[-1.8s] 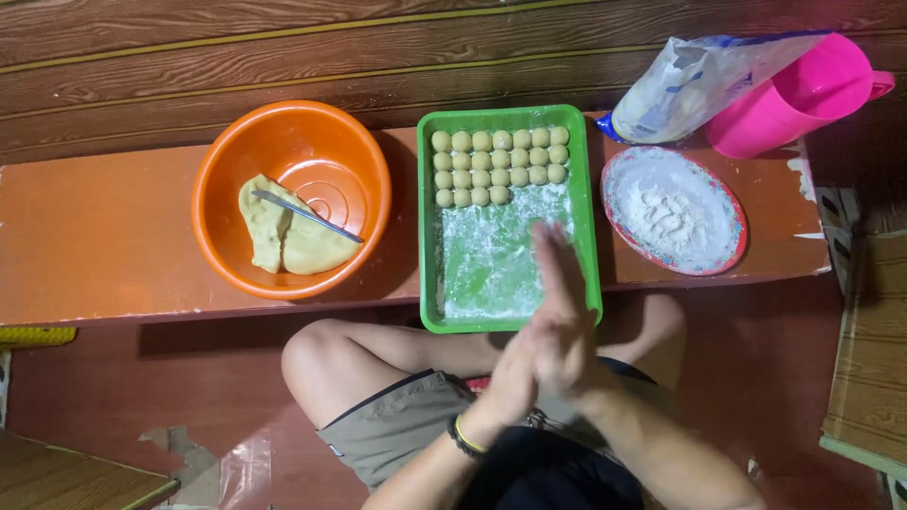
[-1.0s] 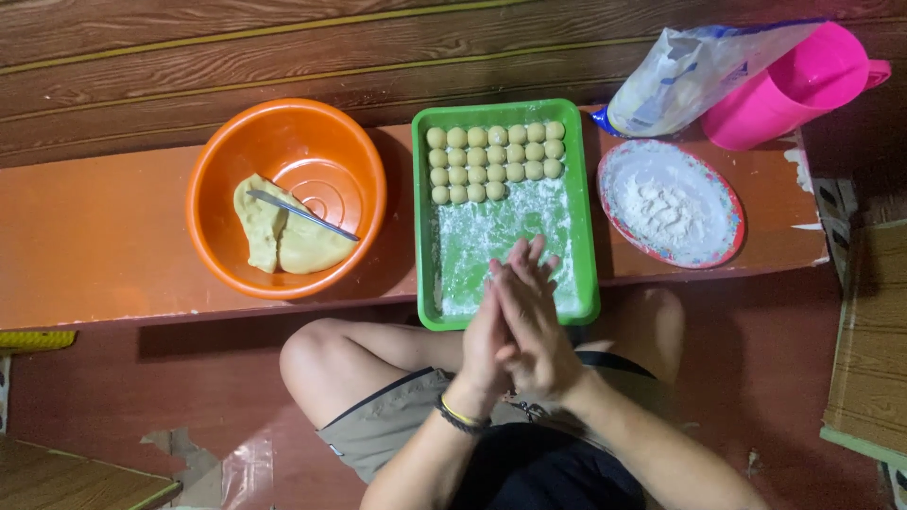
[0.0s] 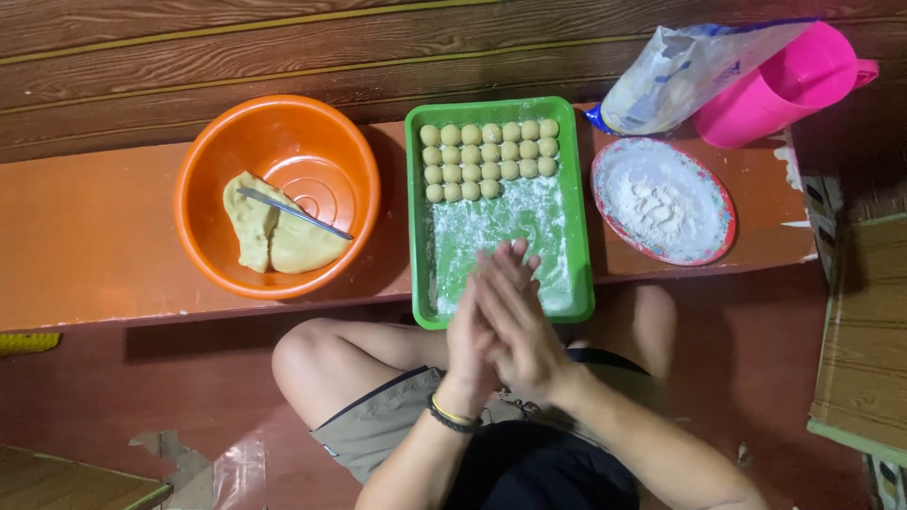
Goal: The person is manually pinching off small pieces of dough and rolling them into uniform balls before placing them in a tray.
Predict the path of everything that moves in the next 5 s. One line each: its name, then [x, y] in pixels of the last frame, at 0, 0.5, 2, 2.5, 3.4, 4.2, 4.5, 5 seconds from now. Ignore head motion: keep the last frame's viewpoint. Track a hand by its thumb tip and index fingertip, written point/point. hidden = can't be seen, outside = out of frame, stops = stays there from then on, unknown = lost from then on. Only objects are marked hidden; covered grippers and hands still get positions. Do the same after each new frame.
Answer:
left hand: [489, 287]/[519, 266] [477, 313]/[504, 287] [439, 250]/[490, 212] [441, 254]/[495, 215] [471, 253]/[510, 230] [432, 248]/[484, 219] [426, 246]/[477, 216] [420, 247]/[466, 218]
right hand: [514, 298]/[503, 231] [487, 328]/[468, 273] [486, 332]/[501, 264] [489, 317]/[495, 267] [489, 313]/[480, 276] [494, 337]/[501, 279] [487, 344]/[488, 291] [494, 344]/[486, 305]

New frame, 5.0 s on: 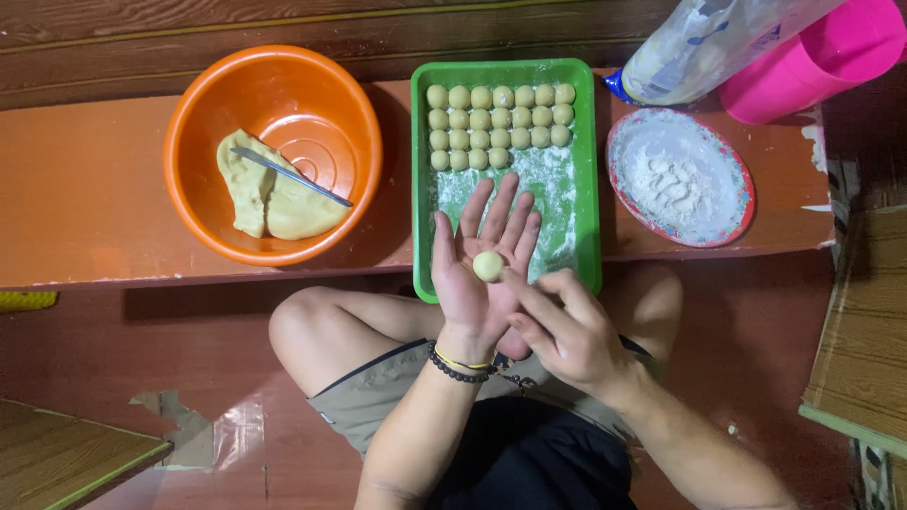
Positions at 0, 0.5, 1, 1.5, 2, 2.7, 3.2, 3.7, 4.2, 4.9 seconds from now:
round dough ball: [488, 265] [492, 271] [506, 283] [499, 280] [505, 277] [509, 274] [512, 271] [515, 250] [513, 258] [522, 261]
left hand: [432, 212]/[483, 183] [432, 218]/[486, 189] [461, 218]/[532, 196] [448, 219]/[519, 194] [467, 215]/[530, 195] [483, 222]/[533, 210] [488, 215]/[538, 204] [486, 207]/[531, 198] [478, 205]/[522, 193] [489, 211]/[538, 196]
right hand: [508, 319]/[501, 277] [517, 315]/[515, 265] [509, 302]/[505, 258] [514, 312]/[507, 255] [506, 299]/[512, 247] [513, 286]/[500, 261] [515, 279]/[499, 255] [512, 275]/[502, 241] [511, 275]/[507, 237] [519, 276]/[508, 239]

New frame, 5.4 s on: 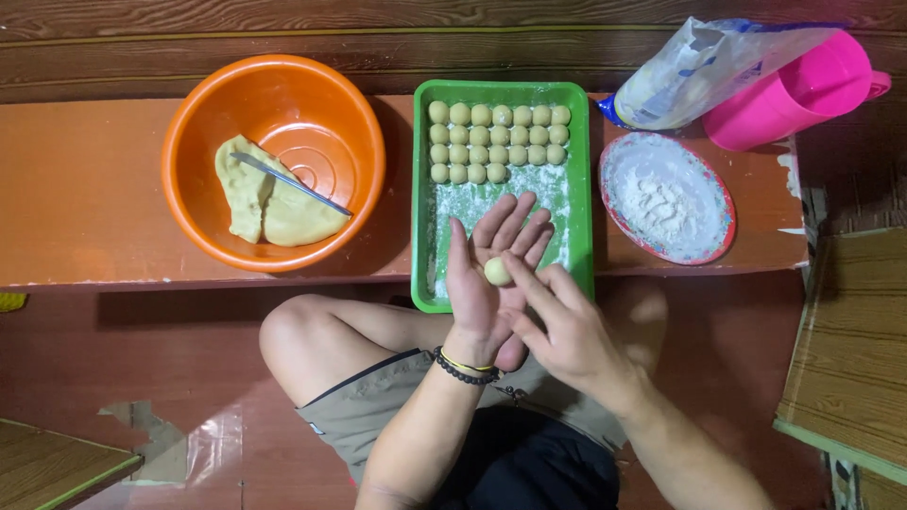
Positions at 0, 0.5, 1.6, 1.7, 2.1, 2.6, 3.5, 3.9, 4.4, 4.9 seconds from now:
round dough ball: [497, 271] [476, 285] [455, 294] [488, 285] [534, 289] [533, 289] [526, 247] [534, 190] [531, 179] [523, 172]
left hand: [449, 222]/[508, 199] [423, 233]/[489, 207] [411, 246]/[457, 221] [446, 233]/[498, 210] [501, 232]/[553, 213] [505, 236]/[555, 216] [485, 234]/[499, 216] [501, 244]/[511, 231] [505, 245]/[517, 238] [487, 239]/[499, 224]
right hand: [506, 306]/[507, 255] [466, 306]/[458, 272] [474, 336]/[468, 280] [505, 325]/[515, 265] [545, 316]/[552, 278] [532, 303]/[524, 274] [527, 250]/[518, 235] [531, 205]/[534, 177] [530, 191]/[533, 170] [509, 243]/[498, 215]

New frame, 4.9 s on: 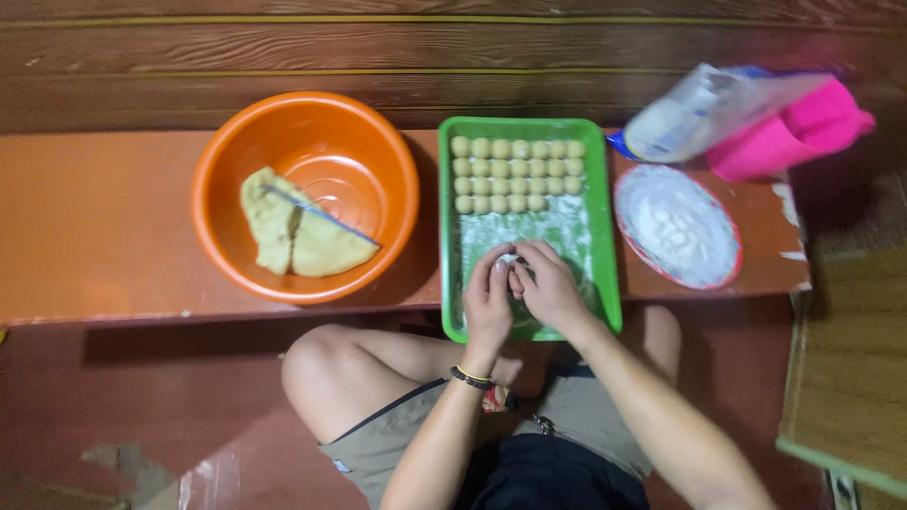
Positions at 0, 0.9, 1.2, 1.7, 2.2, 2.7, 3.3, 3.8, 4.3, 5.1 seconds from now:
blue spatula: [319, 214] [319, 214] [301, 208] [308, 176] [316, 204] [313, 216] stops
irregular piece of dough: hidden hidden hidden hidden hidden hidden [332, 200] [487, 231] [538, 293] [533, 266]
left hand: [500, 264]/[511, 249] [290, 222]/[264, 205] [292, 220]/[268, 220] [310, 212]/[291, 202] [319, 211]/[301, 205] [315, 212]/[305, 203] [301, 216]/[302, 208] [330, 213]/[321, 177] [557, 301]/[557, 281] [542, 269]/[541, 264]
right hand: [517, 268]/[507, 241] [414, 288]/[402, 264] [320, 235]/[316, 198] [327, 191]/[332, 188] [335, 220]/[343, 215] [338, 186]/[305, 170] [344, 209]/[337, 191] [488, 246]/[490, 213] [550, 296]/[547, 281] [535, 287]/[539, 255]

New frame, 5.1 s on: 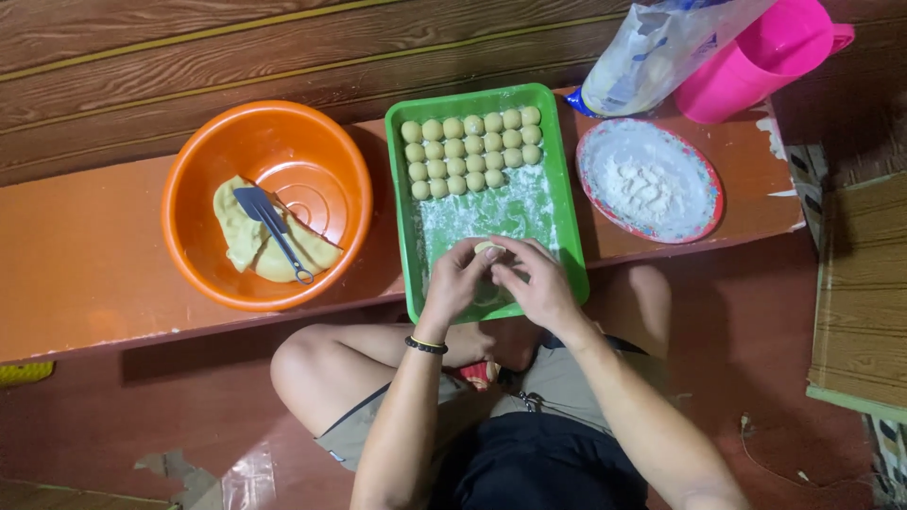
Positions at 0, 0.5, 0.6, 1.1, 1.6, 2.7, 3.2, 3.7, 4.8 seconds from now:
irregular piece of dough: [488, 249] [492, 250] [490, 249] [471, 245] [491, 253] [496, 249] [493, 249] [499, 248] [507, 237]
left hand: [496, 251]/[498, 247] [497, 259]/[494, 244] [498, 258]/[495, 244] [483, 252]/[478, 238] [499, 262]/[490, 245] [500, 259]/[491, 244] [500, 259]/[492, 240] [502, 257]/[498, 240] [495, 246]/[491, 228]
right hand: [493, 270]/[491, 238] [506, 256]/[502, 245] [508, 256]/[503, 246] [523, 256]/[517, 249] [502, 258]/[501, 245] [514, 252]/[508, 238] [509, 256]/[505, 236] [514, 248]/[511, 233] [523, 243]/[512, 219]

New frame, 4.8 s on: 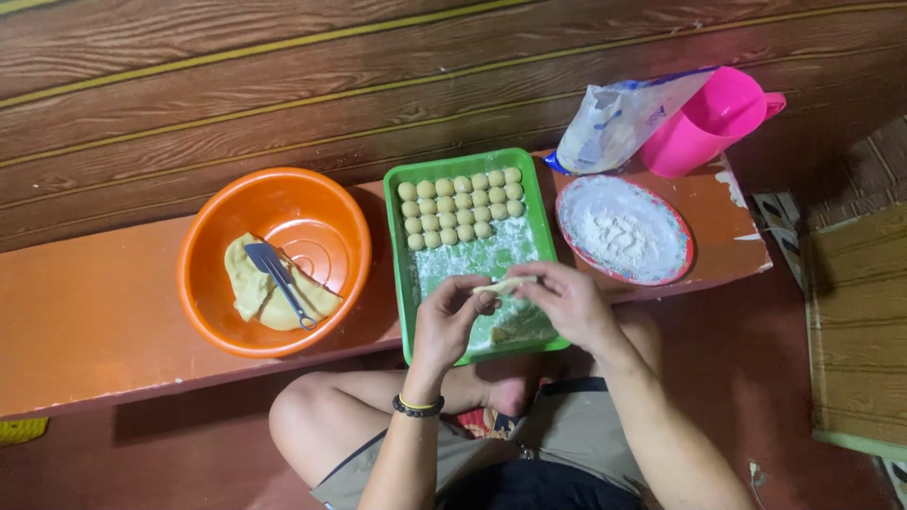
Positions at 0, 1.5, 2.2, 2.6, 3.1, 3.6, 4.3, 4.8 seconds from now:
irregular piece of dough: [505, 286] [492, 274] [496, 276] [510, 266] [500, 283] [505, 302] [523, 283] [497, 238]
left hand: [493, 294]/[489, 278] [503, 282]/[491, 260] [478, 280]/[473, 264] [505, 288]/[504, 261] [507, 289]/[498, 269] [511, 312]/[505, 291] [516, 294]/[507, 277] [496, 259]/[488, 237]
right hand: [520, 291]/[509, 269] [505, 281]/[506, 263] [530, 275]/[530, 261] [503, 285]/[517, 271] [512, 294]/[511, 273] [520, 305]/[515, 286] [541, 282]/[539, 266] [499, 257]/[508, 234]

